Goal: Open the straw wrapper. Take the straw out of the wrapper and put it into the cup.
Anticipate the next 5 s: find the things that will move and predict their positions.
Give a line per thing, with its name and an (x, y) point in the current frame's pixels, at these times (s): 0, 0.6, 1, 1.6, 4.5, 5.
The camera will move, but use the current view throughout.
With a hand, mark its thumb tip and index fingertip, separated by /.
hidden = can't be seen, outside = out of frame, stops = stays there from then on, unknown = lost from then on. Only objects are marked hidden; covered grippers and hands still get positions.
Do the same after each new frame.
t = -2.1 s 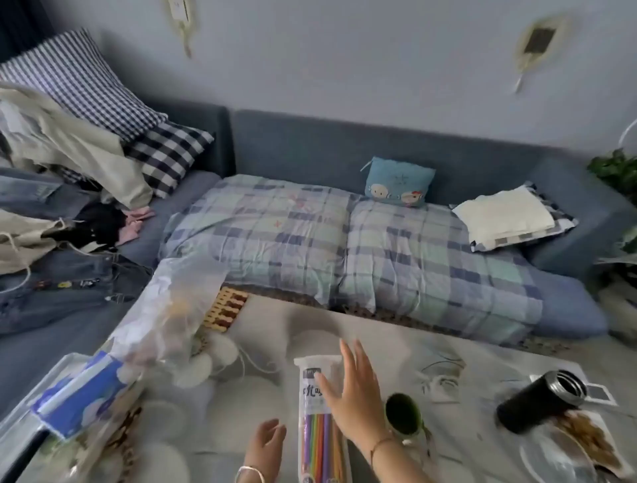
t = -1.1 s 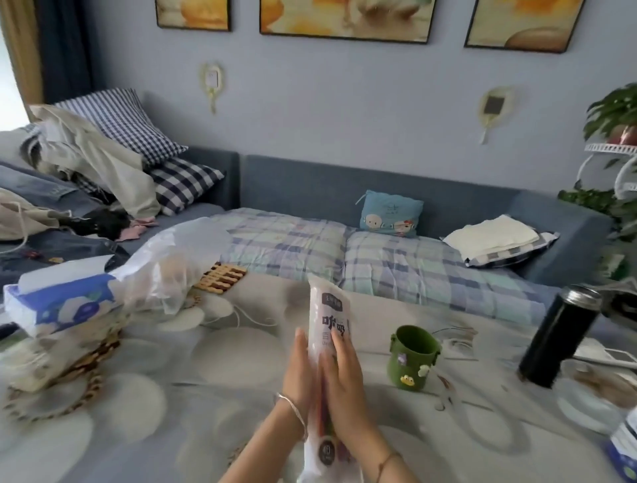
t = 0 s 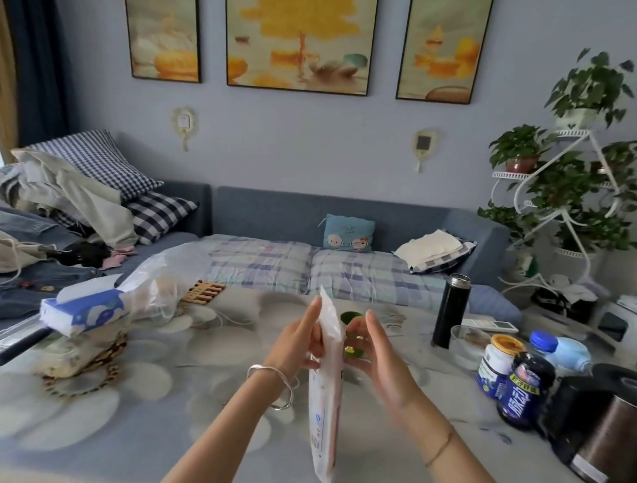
white and clear plastic straw packet: (326, 383) (327, 395) (324, 399) (315, 403) hidden (248, 360)
left hand: (318, 294)/(318, 338) (334, 323)/(327, 360) (330, 327)/(328, 344) (317, 327)/(312, 349) unknown
right hand: (365, 312)/(342, 339) (330, 333)/(343, 359) (324, 336)/(343, 360) (316, 338)/(314, 360) (323, 342)/(322, 342) (336, 331)/(330, 340)

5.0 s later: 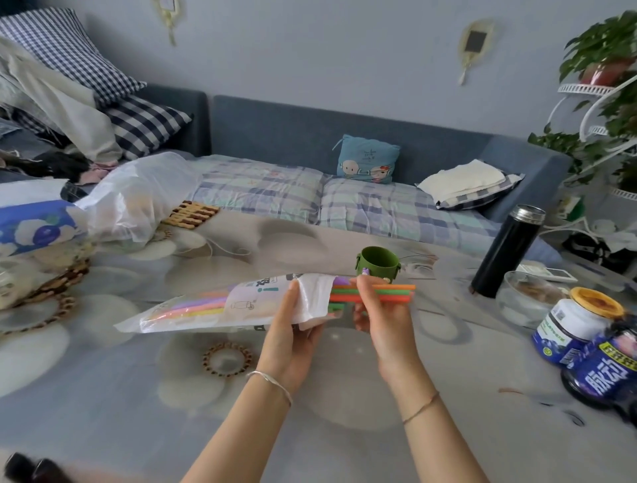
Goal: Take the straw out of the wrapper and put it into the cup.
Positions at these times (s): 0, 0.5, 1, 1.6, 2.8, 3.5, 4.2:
white and clear plastic straw packet: (231, 307) (232, 301) (221, 278) (244, 272) (222, 275) (201, 290) (161, 317)
green cup with cartoon charms: (377, 268) (377, 268) (377, 268) (377, 268) (374, 274) (369, 302) (341, 348)
bunch of orange, green and pink straws: (353, 293) (398, 297) (486, 220) (435, 223) (409, 235) (420, 262) (394, 309)
left hand: (302, 283)/(326, 285) (306, 280)/(320, 281) (296, 261)/(297, 267) (321, 257)/(318, 264) (294, 262)/(293, 264) (284, 279)/(292, 278) (263, 302)/(271, 300)
right hand: (363, 273)/(352, 285) (371, 272)/(359, 281) (479, 206)/(459, 222) (393, 227)/(389, 242) (364, 253)/(390, 256) (350, 300)/(381, 276) (325, 341)/(383, 319)

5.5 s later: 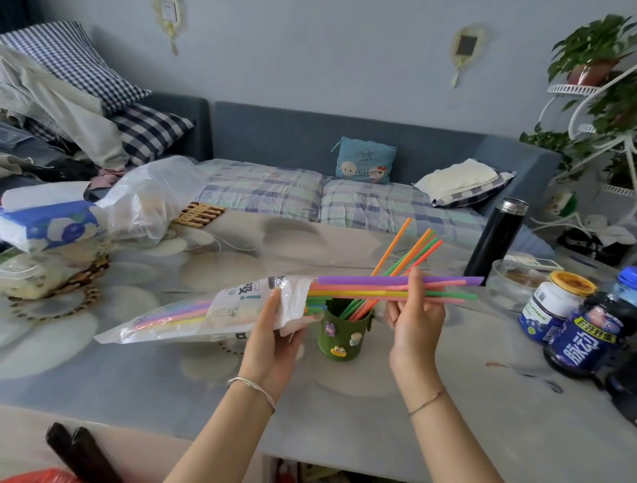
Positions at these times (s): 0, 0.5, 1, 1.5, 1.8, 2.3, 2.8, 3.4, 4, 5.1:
white and clear plastic straw packet: (209, 316) (206, 312) (208, 304) (201, 310) (194, 312) (197, 310) (204, 306) (200, 306) (208, 298) (194, 305)
bunch of purple, pink, yellow and green straws: (373, 287) (401, 283) (398, 274) (401, 254) (452, 227) (458, 218) (369, 247) (371, 268) (366, 264) (366, 264)
small bunch of orange, blue and green straws: hidden hidden hidden hidden hidden hidden hidden hidden (320, 295) (343, 285)
left hand: (284, 291)/(298, 290) (279, 285)/(296, 284) (290, 290)/(296, 288) (277, 288)/(286, 285) (272, 288)/(281, 285) (274, 291)/(279, 288) (277, 289)/(282, 284) (274, 288)/(279, 282) (285, 291)/(296, 289) (273, 288)/(281, 283)
right hand: (410, 267)/(404, 284) (391, 262)/(381, 273) (366, 263)/(367, 264) (380, 237)/(371, 250) (437, 208)/(426, 226) (433, 207)/(422, 226) (344, 263)/(350, 273) (372, 247)/(397, 239) (311, 297)/(312, 293) (333, 273)/(328, 293)

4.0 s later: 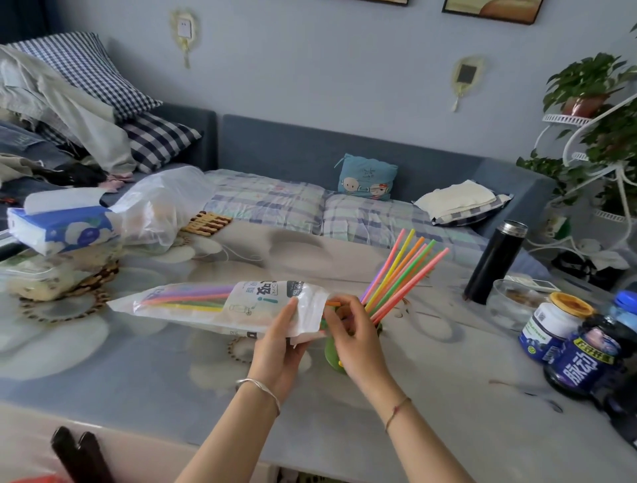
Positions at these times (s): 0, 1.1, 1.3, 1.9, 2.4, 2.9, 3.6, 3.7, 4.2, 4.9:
white and clear plastic straw packet: (223, 306) (211, 313) (195, 317) (196, 314) (201, 312) (213, 298) (231, 255) (233, 250) (216, 299) (224, 310)
small bunch of orange, blue and green straws: (333, 307) (357, 298) (404, 272) (389, 280) (391, 279) (391, 279) (391, 279) (391, 279) (391, 279) hidden
bunch of red-orange, blue and green straws: hidden hidden hidden hidden hidden hidden hidden hidden (338, 307) (344, 285)
left hand: (298, 302)/(307, 301) (287, 299)/(294, 294) (269, 294)/(277, 290) (270, 297)/(272, 294) (276, 301)/(274, 296) (267, 285)/(286, 290) (314, 310)/(303, 294) (317, 314)/(306, 298) (279, 286)/(271, 283) (270, 287)/(282, 281)
right hand: (323, 308)/(324, 305) (347, 286)/(341, 306) (414, 253)/(399, 271) (369, 279)/(380, 305) (372, 294)/(394, 294) (310, 324)/(310, 331) (349, 313)/(330, 300) (350, 313)/(328, 300) (345, 299)/(342, 306) (385, 266)/(391, 277)

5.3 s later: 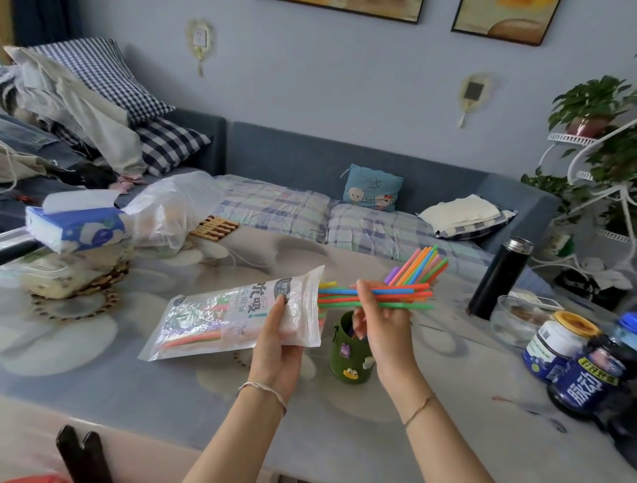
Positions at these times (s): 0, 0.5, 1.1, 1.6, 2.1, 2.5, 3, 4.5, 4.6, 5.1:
white and clear plastic straw packet: (237, 315) (234, 316) (225, 316) (207, 319) (209, 315) (212, 314) (219, 315) (222, 318) (216, 319) (224, 322)
bunch of red-orange, blue and green straws: (368, 297) (396, 298) (439, 295) (507, 275) (404, 282) (396, 287) (404, 300) (404, 300) (404, 300) hidden
pair of green straws: hidden hidden hidden (323, 304) (322, 300) (322, 299) (334, 304) (429, 284) (460, 272) (410, 289)
left hand: (285, 298)/(287, 293) (286, 298)/(284, 294) (284, 302)/(285, 294) (267, 301)/(269, 299) (265, 298)/(270, 296) (269, 298)/(274, 294) (279, 302)/(282, 297) (280, 308)/(284, 305) (276, 308)/(278, 304) (283, 309)/(282, 303)
right hand: (362, 280)/(356, 291) (376, 277)/(366, 289) (383, 275)/(372, 289) (455, 256)/(448, 278) (363, 296)/(380, 313) (375, 286)/(393, 288) (357, 291)/(356, 297) (407, 269)/(394, 291) (439, 254)/(425, 284) (378, 296)/(386, 312)

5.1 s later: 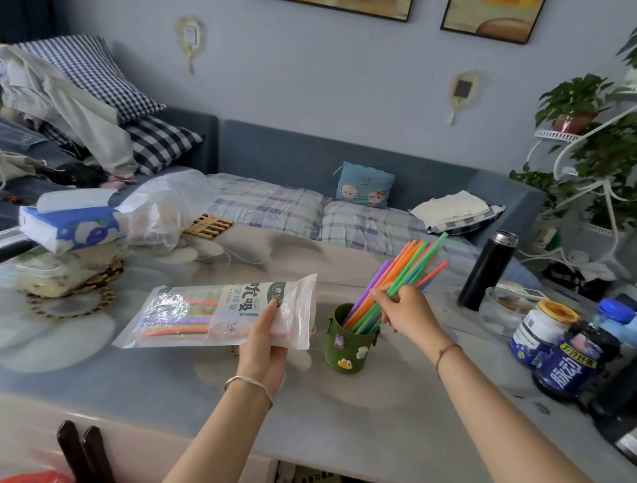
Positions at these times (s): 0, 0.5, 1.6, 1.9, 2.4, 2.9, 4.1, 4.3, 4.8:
white and clear plastic straw packet: (221, 316) (226, 310) (210, 306) (226, 306) (233, 306) (233, 306) (220, 312) (219, 311) (224, 311)
bunch of yellow, green and orange straws: hidden hidden (343, 291) (349, 292) (368, 303) (393, 303) (404, 258) (386, 269) (377, 274)
left hand: (279, 302)/(277, 297) (284, 298)/(282, 295) (268, 289)/(274, 288) (283, 293)/(280, 291) (290, 295)/(288, 292) (290, 301)/(286, 295) (277, 302)/(276, 299) stops
right hand: (370, 288)/(378, 303) (359, 287)/(351, 301) (376, 277)/(378, 286) (337, 282)/(334, 308) (339, 285)/(337, 294) (369, 282)/(362, 294) (382, 254)/(394, 284) (359, 268)/(370, 291) (371, 269)/(391, 265)

